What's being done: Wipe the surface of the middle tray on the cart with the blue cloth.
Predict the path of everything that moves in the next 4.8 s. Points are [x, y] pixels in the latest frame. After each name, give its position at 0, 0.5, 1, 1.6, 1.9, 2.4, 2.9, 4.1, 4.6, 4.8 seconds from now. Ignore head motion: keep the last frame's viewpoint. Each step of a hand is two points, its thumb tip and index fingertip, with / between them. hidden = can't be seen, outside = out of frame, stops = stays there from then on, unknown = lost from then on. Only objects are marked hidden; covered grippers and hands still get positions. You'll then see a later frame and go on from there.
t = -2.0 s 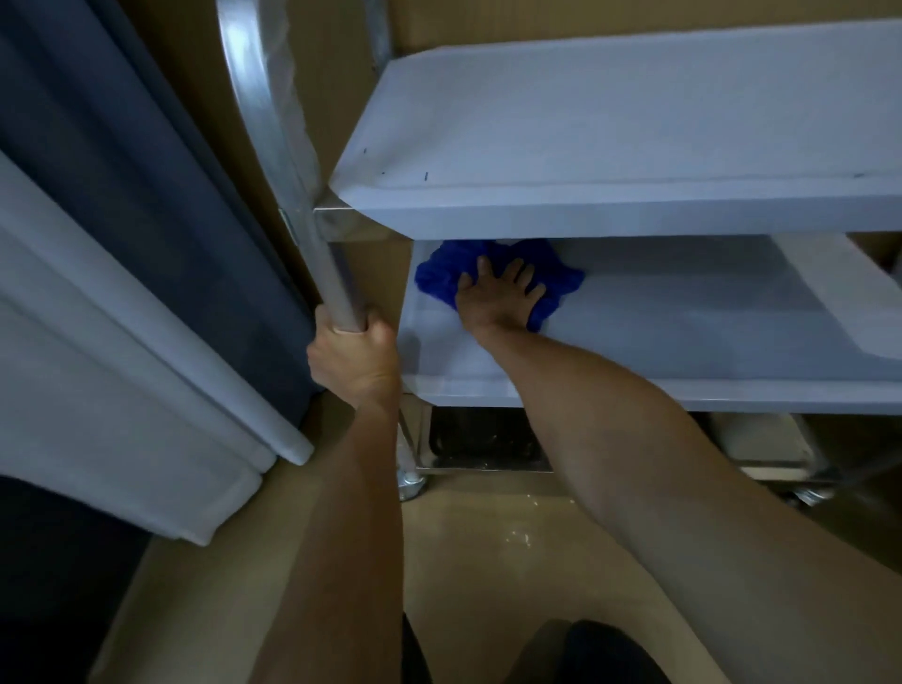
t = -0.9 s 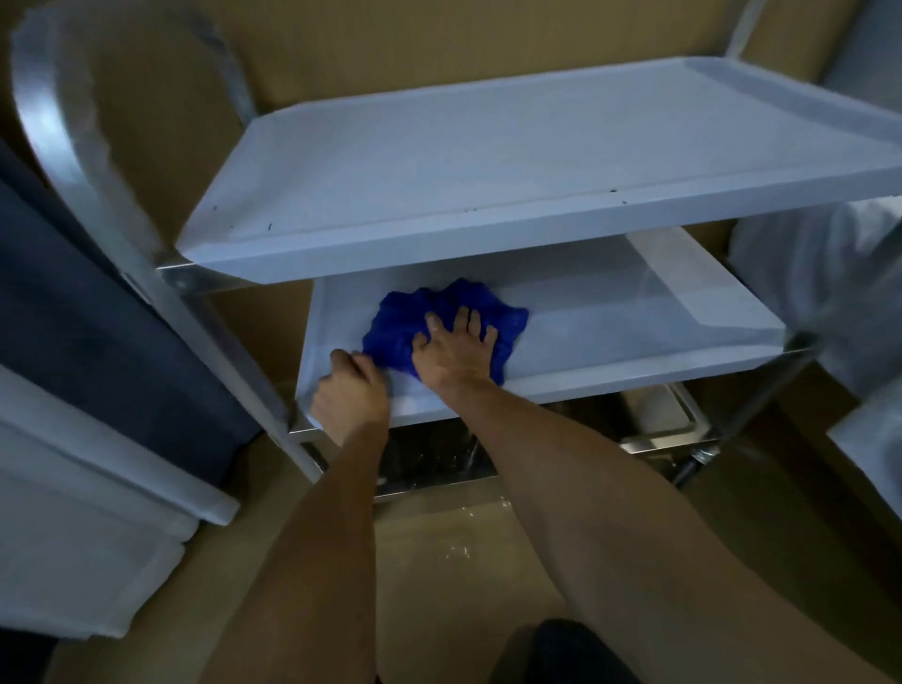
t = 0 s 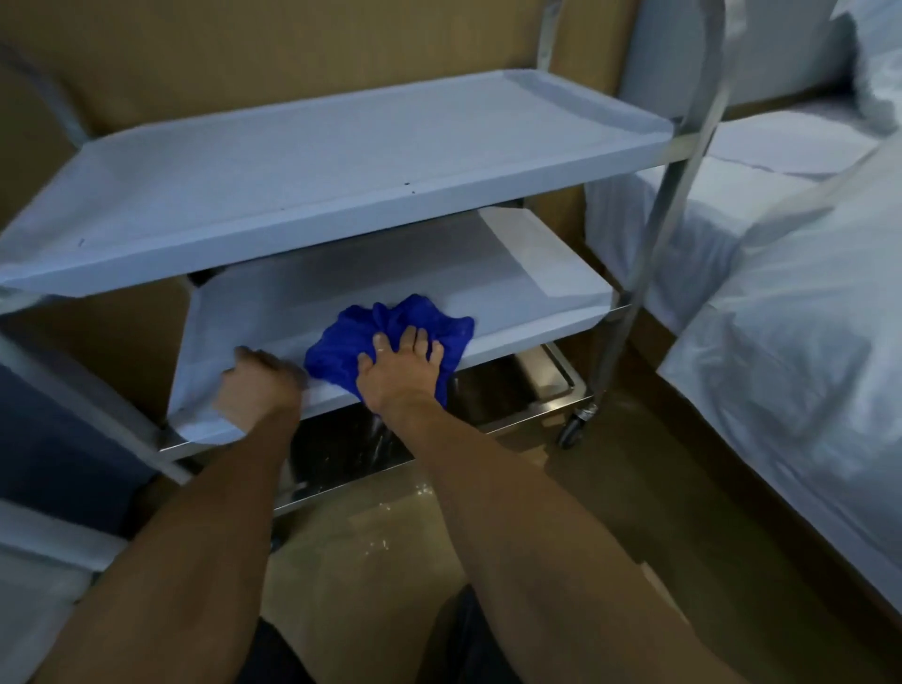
blue cloth: [389, 347] [405, 285] [415, 290] [501, 274] [493, 249] [362, 287] [519, 265] [371, 278] [334, 305] [333, 310]
left hand: [264, 356]/[255, 369] [312, 346]/[302, 347] [315, 346]/[304, 346] [325, 338]/[311, 349] [322, 337]/[311, 347] [322, 338]/[310, 346] [320, 340]/[307, 345] [314, 343]/[306, 341] [305, 337]/[300, 342] [193, 396]/[208, 420]
right hand: [366, 352]/[383, 329] [382, 286]/[397, 273] [389, 302]/[408, 290] [475, 272]/[497, 262] [457, 248]/[483, 242] [348, 286]/[360, 276] [502, 260]/[517, 256] [330, 269]/[357, 255] [323, 318]/[332, 305] [314, 325]/[327, 311]

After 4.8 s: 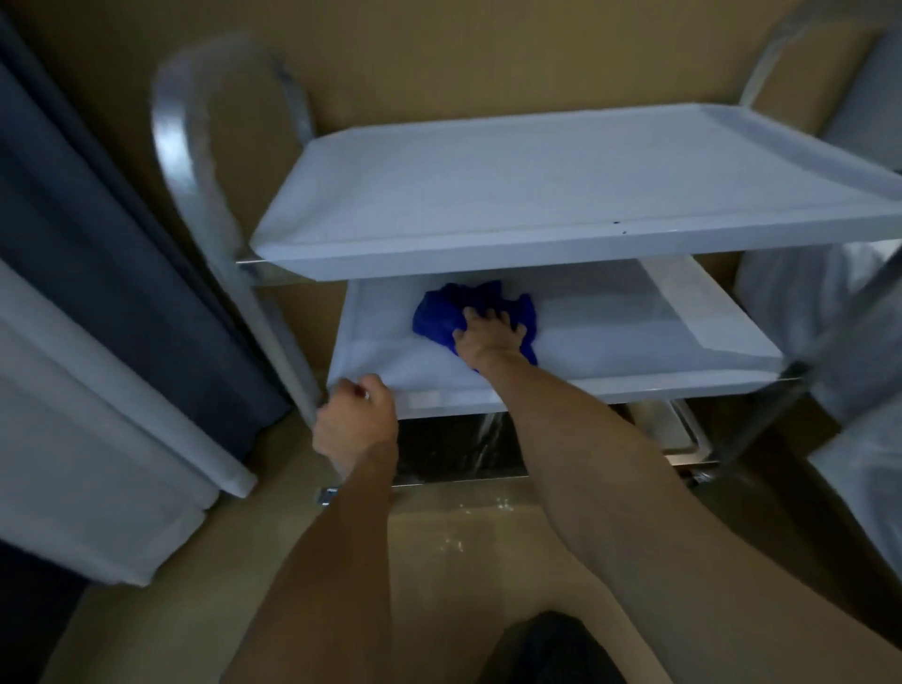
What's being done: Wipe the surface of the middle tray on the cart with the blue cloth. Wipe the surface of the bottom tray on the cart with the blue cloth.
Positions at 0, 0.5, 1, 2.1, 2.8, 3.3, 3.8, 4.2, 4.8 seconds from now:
blue cloth: [475, 319] [428, 354] [377, 333] [634, 372] [362, 372] [539, 373] [671, 358] [748, 356] [565, 461]
left hand: [359, 376]/[363, 398] [280, 321]/[275, 338] [291, 317]/[239, 304] [304, 347]/[228, 353] [294, 354]/[262, 374] [297, 360]/[251, 379] [476, 358]/[438, 340] [489, 356]/[457, 331] [538, 422]/[521, 455]
right hand: [456, 330]/[467, 318] [389, 358]/[411, 334] [332, 352]/[347, 318] [614, 411]/[625, 343] [323, 423]/[326, 363] [526, 416]/[530, 346] [670, 389]/[677, 332] [729, 390]/[764, 344] [542, 482]/[550, 457]

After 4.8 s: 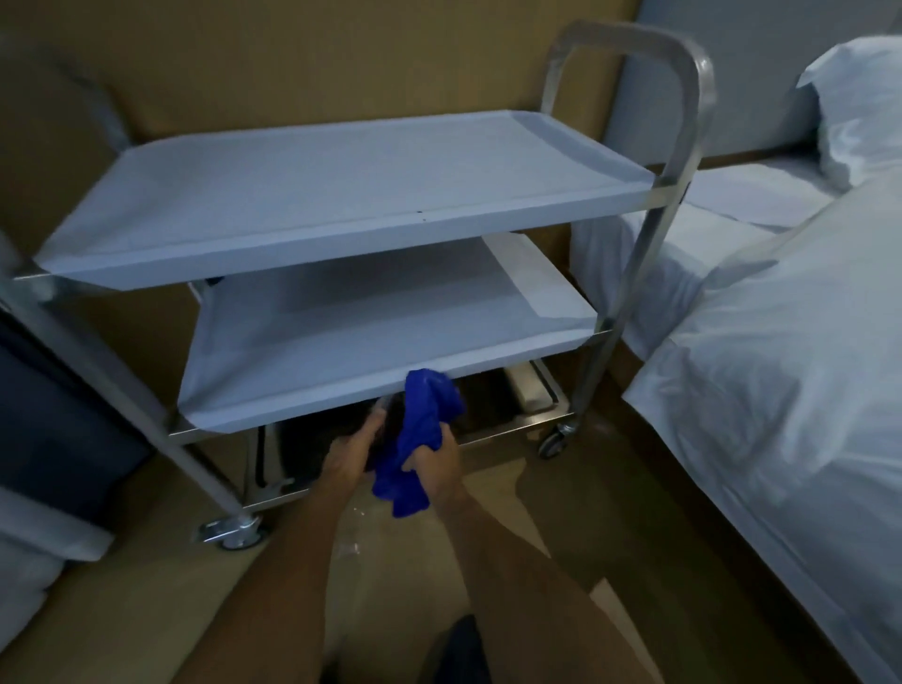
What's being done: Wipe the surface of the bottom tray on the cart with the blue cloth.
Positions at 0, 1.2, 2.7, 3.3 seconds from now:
blue cloth: [419, 437] [531, 403] [285, 479] [392, 452]
left hand: [386, 406]/[384, 441] [325, 471]/[289, 466] [204, 456]/[192, 471] [209, 453]/[194, 468]
right hand: [398, 460]/[406, 436] [505, 401]/[523, 383] [253, 510]/[254, 469] [371, 476]/[380, 437]

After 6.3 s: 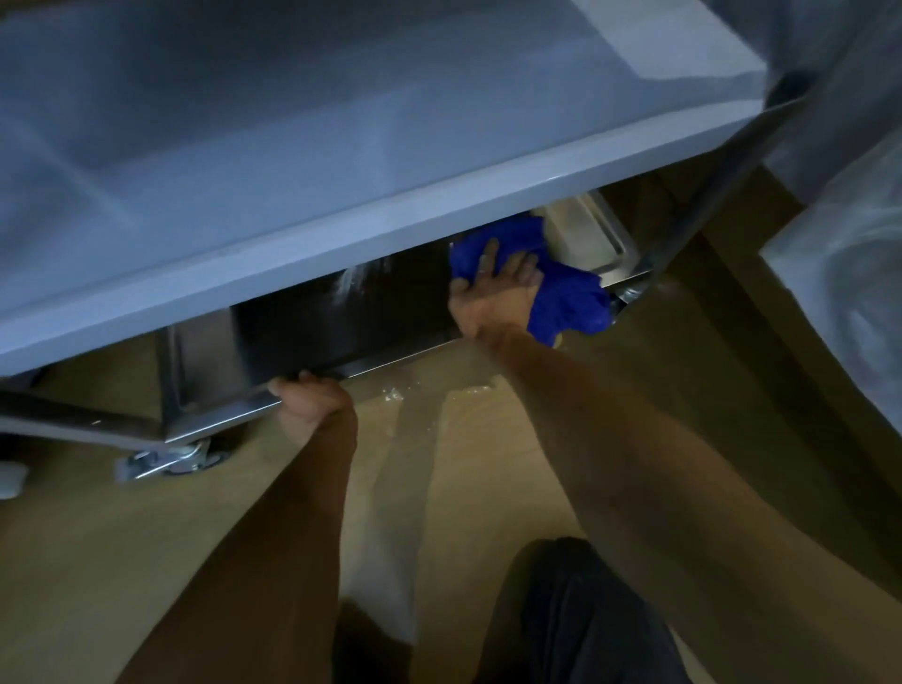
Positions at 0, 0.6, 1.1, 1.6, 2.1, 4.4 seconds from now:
blue cloth: [528, 281] [440, 303] [588, 265] [275, 340] [402, 311] [480, 297]
right hand: [466, 279]/[498, 243] [396, 311]/[405, 270] [555, 255]/[589, 229] [226, 365]/[221, 316] [363, 313]/[373, 264] [441, 332]/[464, 276]

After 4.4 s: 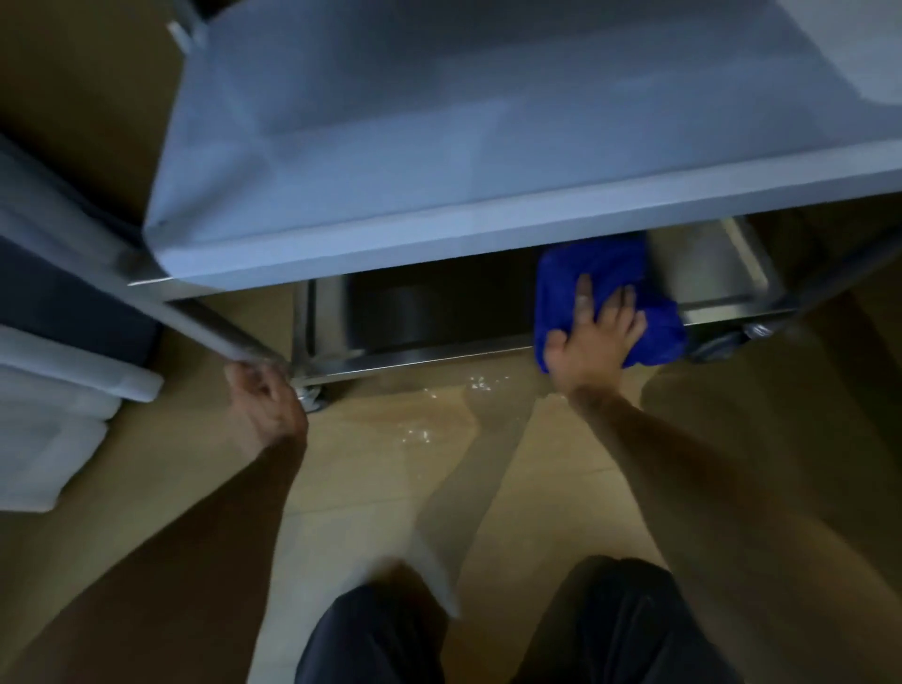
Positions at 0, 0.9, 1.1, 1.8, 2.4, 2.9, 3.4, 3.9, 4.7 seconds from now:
blue cloth: [603, 302] [461, 325] [539, 314] [724, 289] [397, 450] [363, 620] outside hidden hidden
left hand: [269, 352]/[255, 356] [282, 364]/[249, 367] [404, 383]/[367, 383] [477, 398]/[455, 359] [391, 399]/[390, 413] [347, 679]/[354, 608] outside unknown
right hand: [556, 329]/[589, 278] [455, 369]/[436, 309] [519, 360]/[514, 298] [670, 318]/[722, 267] [429, 449]/[403, 409] [432, 559]/[416, 500] outside/[444, 655] unknown

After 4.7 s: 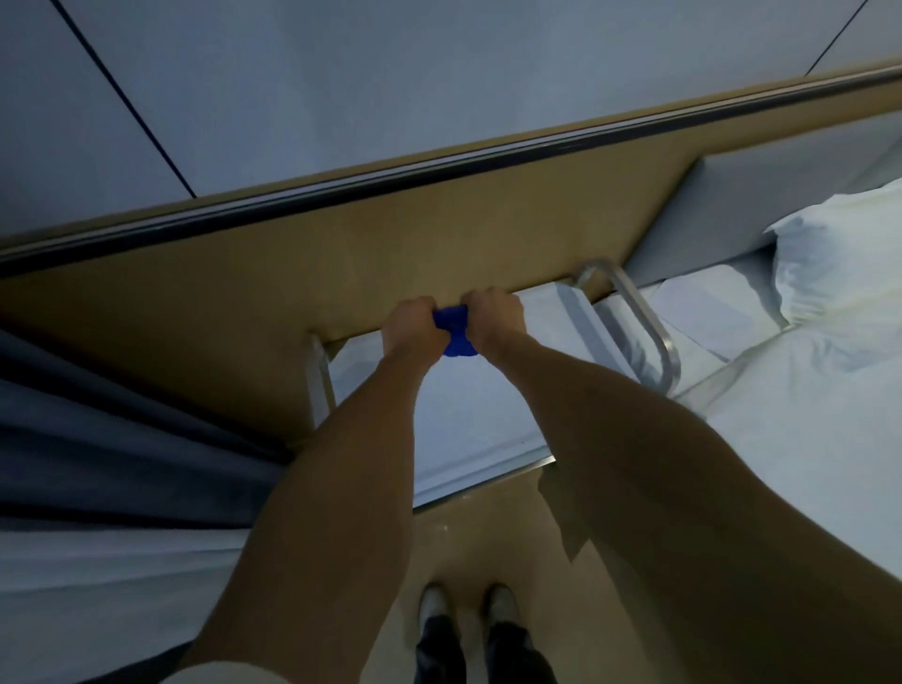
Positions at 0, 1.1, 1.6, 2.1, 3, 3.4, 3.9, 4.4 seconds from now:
blue cloth: [455, 330] [447, 387] [495, 428] stops
three-tier metal cart: [479, 402] [479, 402] [479, 402] [496, 396] [491, 472] [514, 498] [497, 504] [458, 518]
left hand: [432, 332]/[438, 328] [344, 371]/[339, 368] [279, 410]/[278, 390] [325, 413]/[325, 405] [413, 672]/[375, 655] outside outside outside
right hand: [475, 321]/[469, 315] [401, 401]/[409, 397] [283, 457]/[304, 431] [311, 474]/[328, 452] outside outside outside outside

